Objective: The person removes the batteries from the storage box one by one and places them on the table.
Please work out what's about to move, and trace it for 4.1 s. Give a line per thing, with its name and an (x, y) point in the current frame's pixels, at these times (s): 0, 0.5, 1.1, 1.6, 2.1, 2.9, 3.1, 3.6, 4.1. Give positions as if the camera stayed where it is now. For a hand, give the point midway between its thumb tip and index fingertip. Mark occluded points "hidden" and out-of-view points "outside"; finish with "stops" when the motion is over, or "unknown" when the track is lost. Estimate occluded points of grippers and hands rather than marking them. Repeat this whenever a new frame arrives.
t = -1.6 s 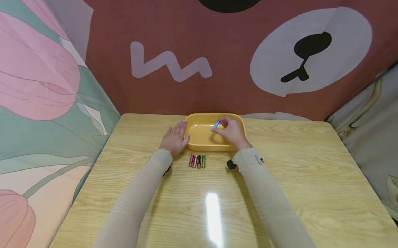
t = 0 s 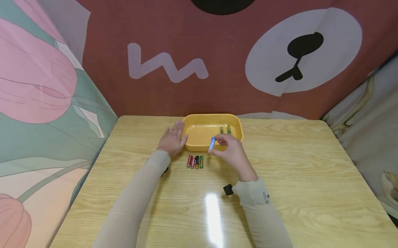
blue battery: (212, 144) (209, 153) (208, 159) stops
right hand: (213, 145) (210, 154) (209, 160) stops

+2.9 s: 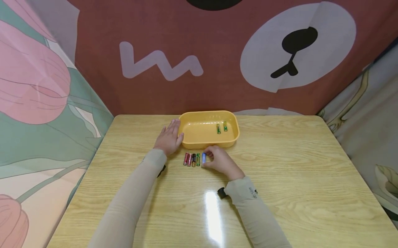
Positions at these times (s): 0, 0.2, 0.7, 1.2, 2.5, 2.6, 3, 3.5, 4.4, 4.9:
right hand: (204, 160) (204, 160) (204, 160) (204, 159) (208, 147) (210, 144) (215, 134) (216, 129) stops

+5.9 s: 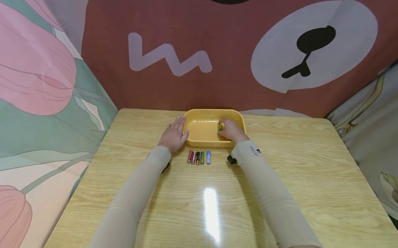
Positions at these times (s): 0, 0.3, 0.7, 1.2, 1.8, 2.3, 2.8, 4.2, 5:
green and gold battery: (220, 127) (219, 128) (218, 127) (218, 124) (218, 119) (220, 123) (221, 129) (216, 152) (214, 157)
right hand: (221, 128) (219, 131) (219, 130) (219, 126) (219, 120) (221, 123) (222, 129) (217, 153) (214, 159)

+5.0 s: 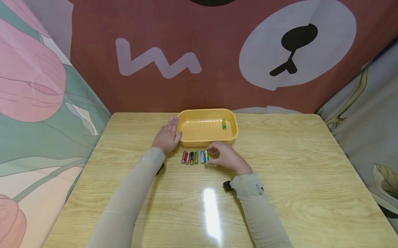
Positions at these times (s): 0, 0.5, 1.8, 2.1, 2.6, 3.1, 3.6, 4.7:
right hand: (207, 158) (207, 158) (208, 158) (208, 158) (209, 158) (210, 154) (213, 150) (221, 130)

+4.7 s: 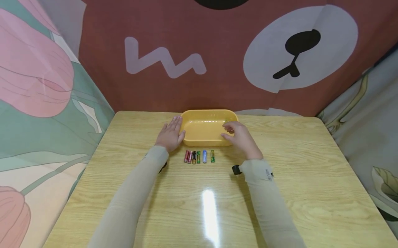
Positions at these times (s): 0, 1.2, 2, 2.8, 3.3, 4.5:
green and gold battery: (226, 125) (226, 125) hidden hidden (220, 128) (214, 125)
right hand: (224, 131) (227, 124) (227, 123) (224, 128) (223, 129) (215, 127)

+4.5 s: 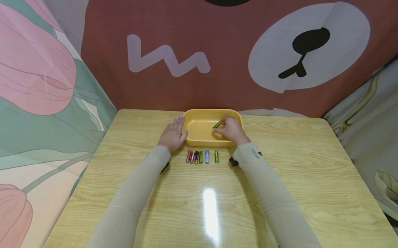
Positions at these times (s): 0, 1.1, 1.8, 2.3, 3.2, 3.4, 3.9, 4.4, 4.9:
green and gold battery: (217, 125) (217, 125) (220, 131) (223, 134) (222, 148) (222, 151) (224, 155) stops
right hand: (218, 127) (218, 125) (222, 131) (226, 135) (224, 149) (224, 152) (226, 156) stops

